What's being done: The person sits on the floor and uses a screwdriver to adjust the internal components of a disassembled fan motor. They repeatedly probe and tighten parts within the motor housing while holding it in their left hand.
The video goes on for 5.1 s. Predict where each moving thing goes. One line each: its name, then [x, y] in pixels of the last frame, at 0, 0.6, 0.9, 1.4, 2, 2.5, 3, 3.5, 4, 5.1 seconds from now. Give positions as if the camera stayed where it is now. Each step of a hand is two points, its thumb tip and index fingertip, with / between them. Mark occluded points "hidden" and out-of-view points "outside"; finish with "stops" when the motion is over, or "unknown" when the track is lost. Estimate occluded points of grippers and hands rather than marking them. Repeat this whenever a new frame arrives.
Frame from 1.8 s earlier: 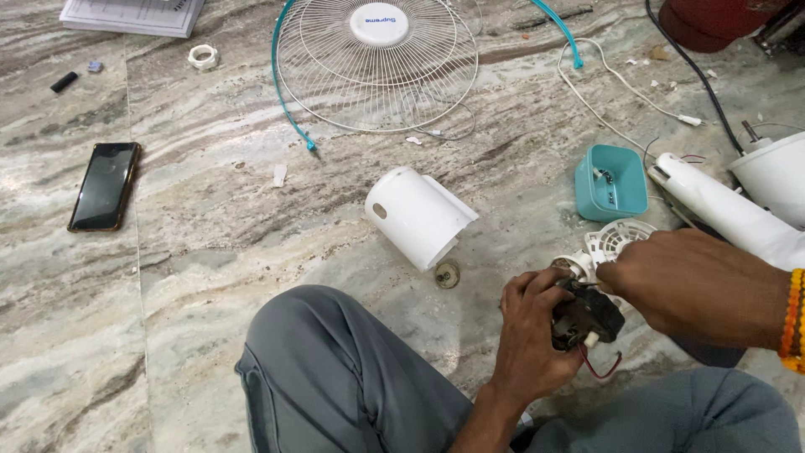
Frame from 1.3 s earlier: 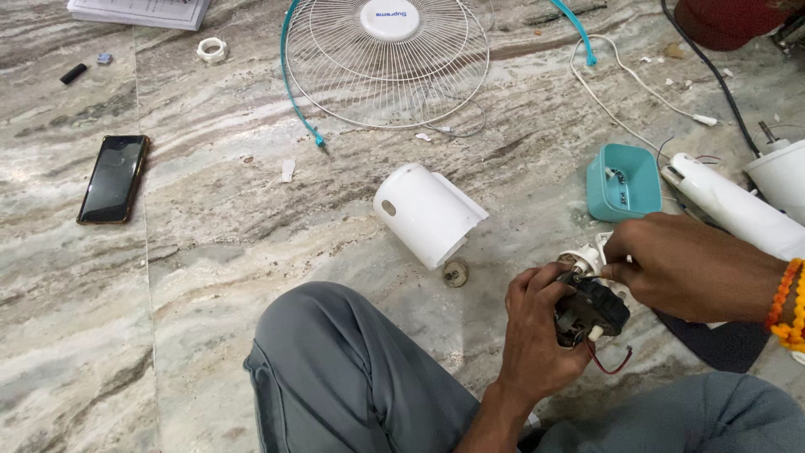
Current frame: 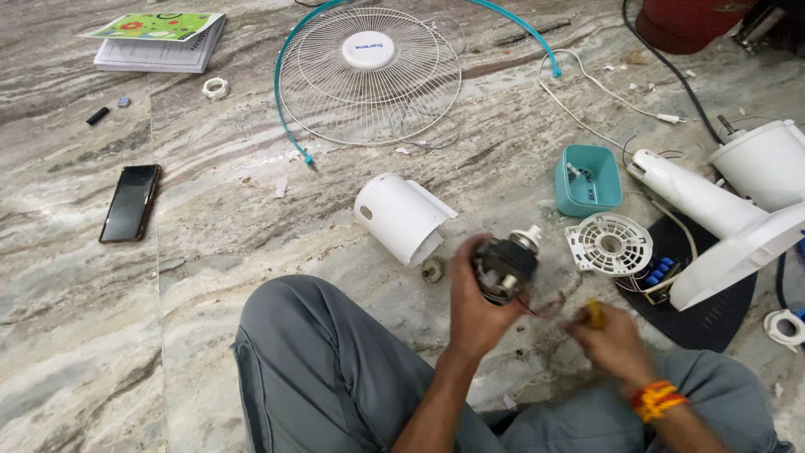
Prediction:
black fan motor with wires: [506, 267] [507, 272] [506, 269] [535, 283] [540, 281] [541, 278] [538, 275] [540, 274] [540, 271] [539, 264]
yellow-handled screwdriver: [595, 315] [596, 288] [597, 273] [519, 236] [522, 242] [519, 243] [522, 229] [580, 210] [577, 236] [575, 229]
left hand: [537, 296]/[484, 238] [535, 298]/[483, 240] [535, 294]/[483, 237] [547, 315]/[510, 243] [547, 312]/[512, 241] [549, 312]/[515, 241] [552, 302]/[514, 238] [551, 306]/[519, 239] [551, 307]/[518, 239] [550, 298]/[515, 231]
right hand: [566, 326]/[576, 328] [526, 330]/[529, 321] [588, 287]/[595, 271] [522, 260]/[525, 246] [535, 261]/[534, 251] [532, 262]/[531, 252] [532, 252]/[545, 244] [581, 225]/[579, 215] [589, 243]/[590, 233] [593, 240]/[585, 225]

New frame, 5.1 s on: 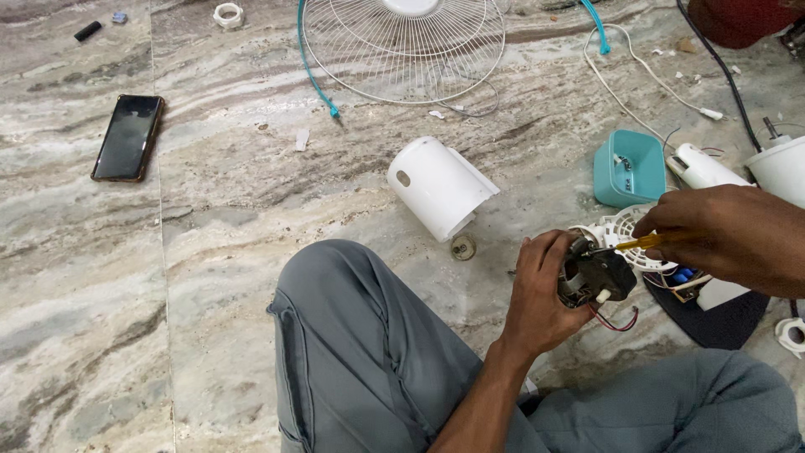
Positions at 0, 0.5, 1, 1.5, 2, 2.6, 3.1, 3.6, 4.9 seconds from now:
right hand: [658, 258]/[645, 240] [653, 257]/[647, 242] [653, 257]/[643, 241] [640, 257]/[645, 242] [640, 262]/[650, 243] [647, 270]/[651, 243] [645, 268]/[655, 246] [643, 270]/[648, 242] [653, 268]/[655, 240]

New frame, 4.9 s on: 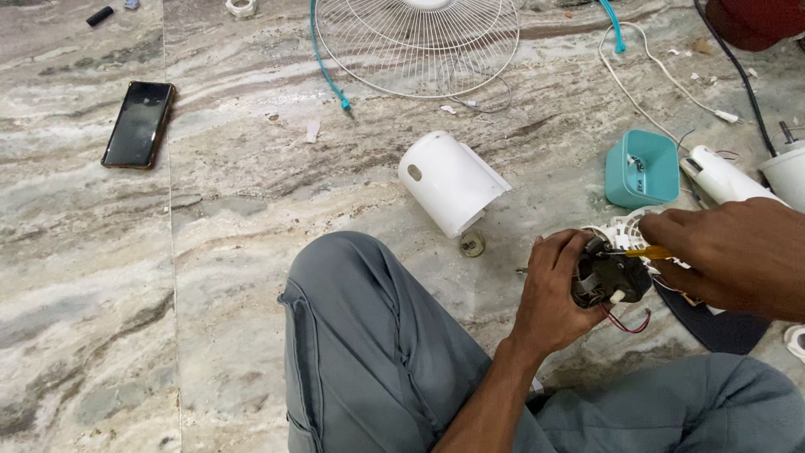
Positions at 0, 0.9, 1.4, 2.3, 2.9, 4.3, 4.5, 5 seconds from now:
right hand: [662, 271]/[665, 243] [656, 274]/[676, 259] [654, 271]/[673, 252] [662, 277]/[663, 253] [663, 275]/[667, 251] [653, 273]/[677, 260] [668, 273]/[656, 249] [653, 273]/[668, 260]

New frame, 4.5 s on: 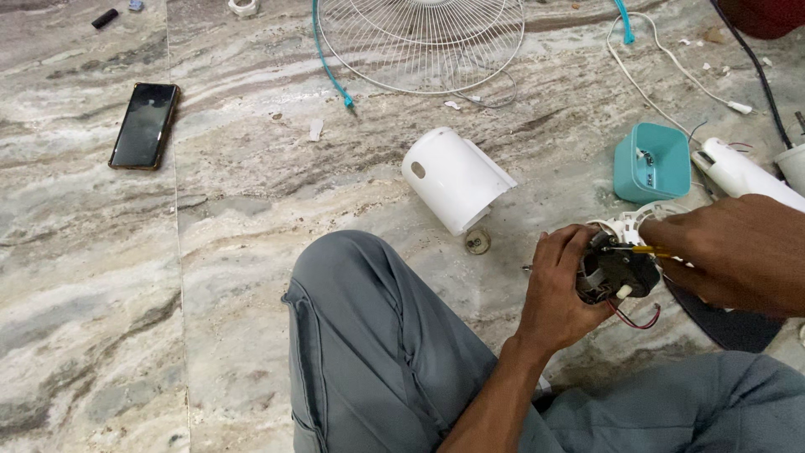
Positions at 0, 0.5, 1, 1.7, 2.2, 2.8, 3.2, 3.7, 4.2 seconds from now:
right hand: [673, 267]/[661, 243] [658, 267]/[674, 254] [667, 271]/[655, 244] [670, 274]/[673, 250] [664, 271]/[685, 263] [667, 278]/[665, 256] [658, 269]/[686, 265] [682, 275]/[668, 255] [674, 276]/[669, 246]

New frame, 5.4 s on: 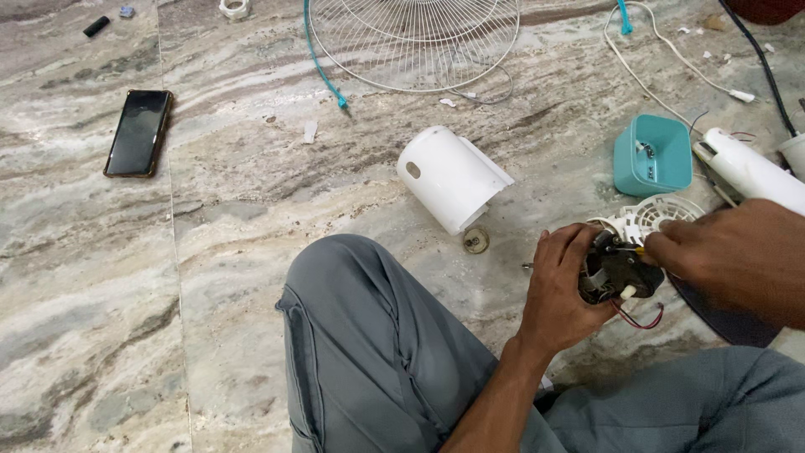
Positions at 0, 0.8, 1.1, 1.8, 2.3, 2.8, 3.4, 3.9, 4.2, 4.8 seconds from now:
right hand: [680, 270]/[668, 249] [685, 271]/[684, 257] [657, 267]/[688, 267] [714, 285]/[694, 259] [678, 281]/[689, 263] [705, 282]/[697, 262] [708, 280]/[675, 256] [685, 283]/[687, 261] [702, 281]/[673, 254] [689, 274]/[659, 245]

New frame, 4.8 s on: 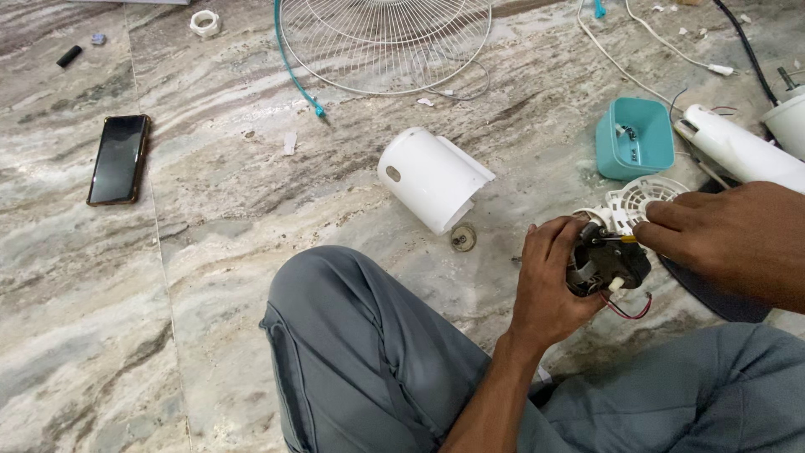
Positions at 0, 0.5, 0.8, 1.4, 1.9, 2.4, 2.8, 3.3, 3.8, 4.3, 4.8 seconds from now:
yellow-handled screwdriver: [633, 239] [626, 240] [625, 241] [632, 243] [623, 242] [625, 241] [628, 237] [626, 239] [629, 242] [624, 237] [614, 236]
right hand: [672, 257]/[641, 229] [671, 257]/[638, 232] [686, 260]/[669, 237] [674, 263]/[653, 234] [673, 263]/[657, 239] [669, 263]/[656, 237] [674, 253]/[670, 235] [675, 255]/[659, 235] [650, 260]/[668, 247] [664, 257]/[671, 243] [620, 242]/[654, 252]

